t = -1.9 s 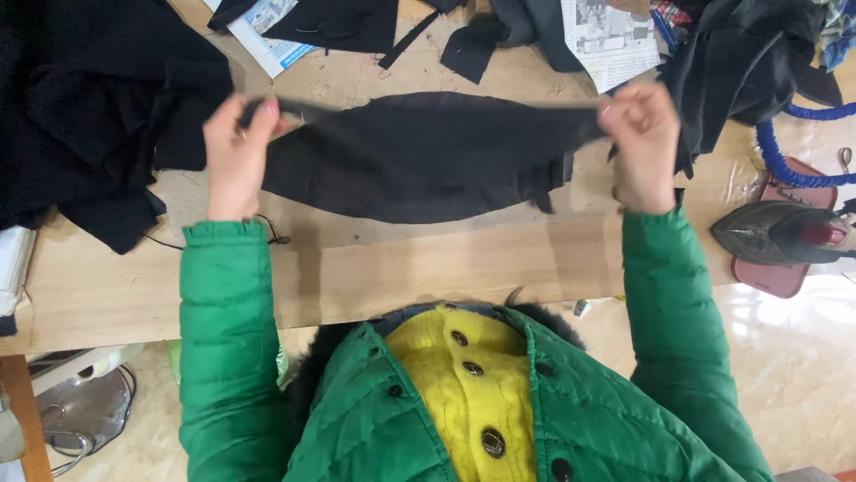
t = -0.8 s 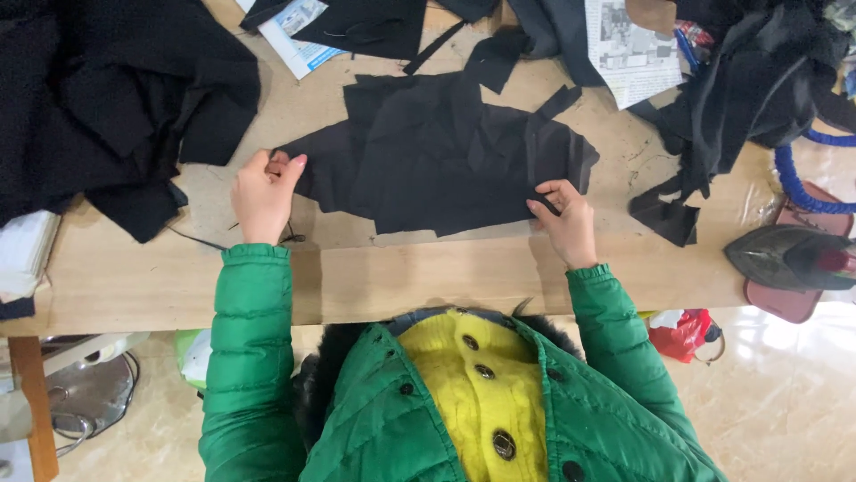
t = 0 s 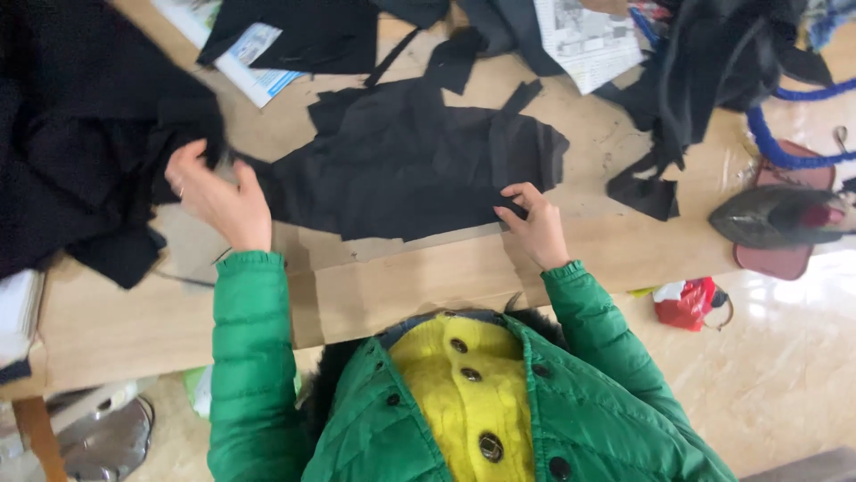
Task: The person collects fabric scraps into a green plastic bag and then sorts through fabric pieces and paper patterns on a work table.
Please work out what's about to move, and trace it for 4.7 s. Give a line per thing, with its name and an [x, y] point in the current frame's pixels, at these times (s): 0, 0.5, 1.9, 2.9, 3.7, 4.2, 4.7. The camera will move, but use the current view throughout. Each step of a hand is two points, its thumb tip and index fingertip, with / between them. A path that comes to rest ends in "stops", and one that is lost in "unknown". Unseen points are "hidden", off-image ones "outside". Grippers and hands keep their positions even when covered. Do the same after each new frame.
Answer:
black fabric piece with thin straps: [401, 163] [380, 158] stops
curved newspaper pattern: [588, 36] [588, 36] [588, 36] outside [423, 153] [426, 199] [405, 202]
crumpled dark grey fabric remnant: [716, 60] [738, 82] [796, 98] [762, 93] stops
left hand: [244, 163]/[209, 148] [432, 232]/[417, 188] [455, 229]/[431, 190] [450, 224]/[429, 191] [366, 218]/[333, 190] [346, 228]/[322, 198] [293, 225]/[294, 224]
right hand: [503, 209]/[508, 195] [657, 151]/[682, 136] outside [587, 48]/[601, 5] [451, 181]/[437, 183] [451, 217]/[436, 212] [518, 181]/[513, 168]

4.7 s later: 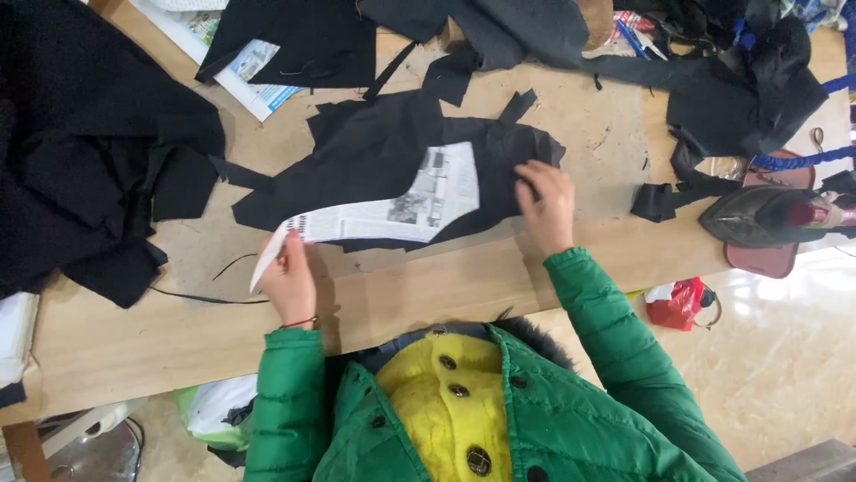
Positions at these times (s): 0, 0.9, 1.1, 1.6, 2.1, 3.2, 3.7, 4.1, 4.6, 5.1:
black fabric piece with thin straps: [381, 154] [381, 154] [381, 154] [381, 154] [368, 149] [432, 155] [440, 151] stops
curved newspaper pattern: [408, 208] [375, 204] [375, 204] [376, 204] [374, 207] [213, 163] stops
left hand: [297, 233]/[298, 232] [274, 244]/[270, 246] [274, 245]/[265, 243] [272, 247]/[265, 243] [265, 250]/[257, 248] [162, 269]/[100, 308] [461, 239]/[456, 208] [459, 238]/[449, 221] [444, 211]/[430, 195] [459, 215]/[451, 197]
right hand: [519, 184]/[514, 171] [579, 152]/[592, 129] [540, 159]/[546, 147] [520, 170]/[529, 152] [533, 103]/[539, 105] [604, 110]/[616, 102] [546, 201]/[555, 184] [573, 206]/[575, 200] [574, 109]/[586, 105] [611, 130]/[610, 134]

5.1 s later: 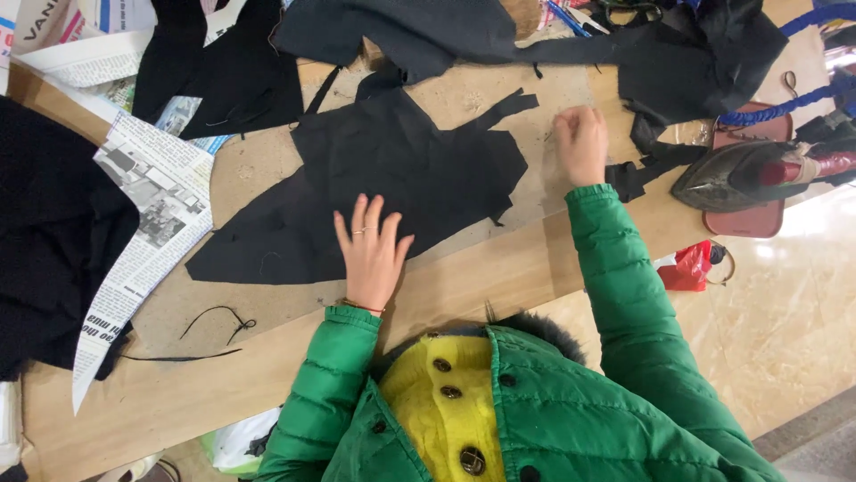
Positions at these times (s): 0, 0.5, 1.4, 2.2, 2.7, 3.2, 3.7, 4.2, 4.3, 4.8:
black fabric piece with thin straps: [381, 171] [391, 172] [403, 171] [396, 176] [373, 173] stops
curved newspaper pattern: [160, 224] [160, 224] [160, 224] [160, 224] [160, 224] [166, 216] [284, 204] [415, 215] [414, 214] [412, 203]
left hand: [412, 235]/[400, 219] [435, 244]/[428, 243] [413, 237]/[400, 223] [437, 247]/[426, 224] [392, 232]/[370, 211] [174, 239]/[129, 235] [295, 251]/[295, 248] [375, 221]/[373, 204] [369, 222]/[365, 200] [335, 273]/[321, 250]
right hand: [561, 118]/[561, 122] [546, 107]/[542, 112] [503, 182]/[520, 181] [493, 162]/[504, 162] [453, 189]/[457, 164] [448, 208]/[452, 183] [435, 246]/[407, 236] [457, 202]/[482, 170] [457, 201]/[486, 161] [454, 179]/[470, 150]

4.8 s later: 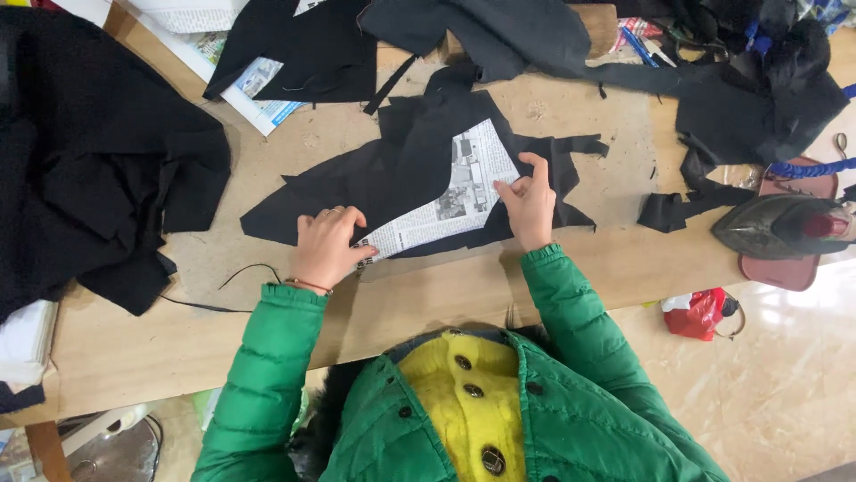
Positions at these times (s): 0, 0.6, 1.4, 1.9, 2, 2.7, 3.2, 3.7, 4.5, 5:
left hand: [371, 255]/[362, 231] [354, 232]/[344, 231] [245, 222]/[232, 213] [396, 254]/[381, 223] [401, 255]/[385, 220] [363, 237]/[336, 219] [332, 234]/[298, 226] [329, 235]/[296, 224] [370, 250]/[345, 227] [404, 246]/[375, 216]
right hand: [501, 183]/[522, 157] [509, 183]/[513, 174] [505, 184]/[508, 176] [500, 188]/[503, 183] [500, 188]/[504, 182] [541, 162]/[548, 153] [487, 108]/[493, 94] [516, 95]/[513, 83] [463, 229]/[465, 213] [463, 231]/[466, 213]

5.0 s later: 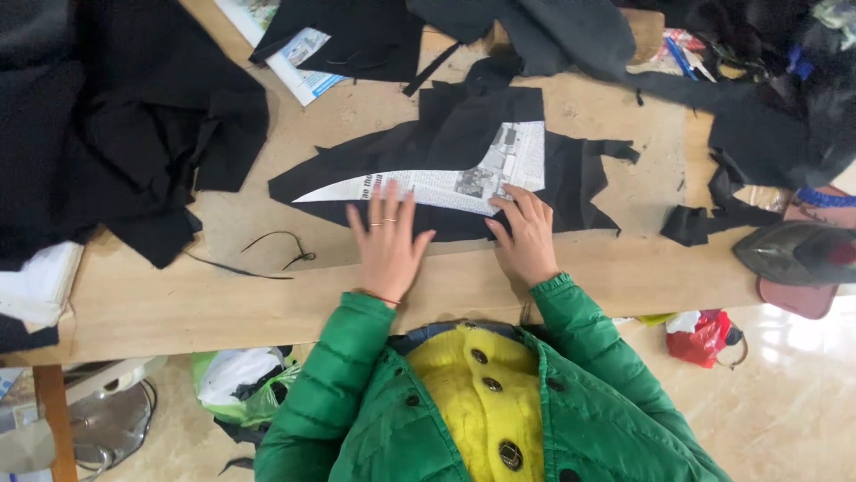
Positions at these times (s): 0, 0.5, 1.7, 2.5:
left hand: [429, 228]/[404, 195] [437, 221]/[412, 200] [535, 200]/[524, 170] [527, 209]/[511, 177]
right hand: [487, 220]/[493, 203] [513, 217]/[521, 197] outside [700, 43]/[704, 20]

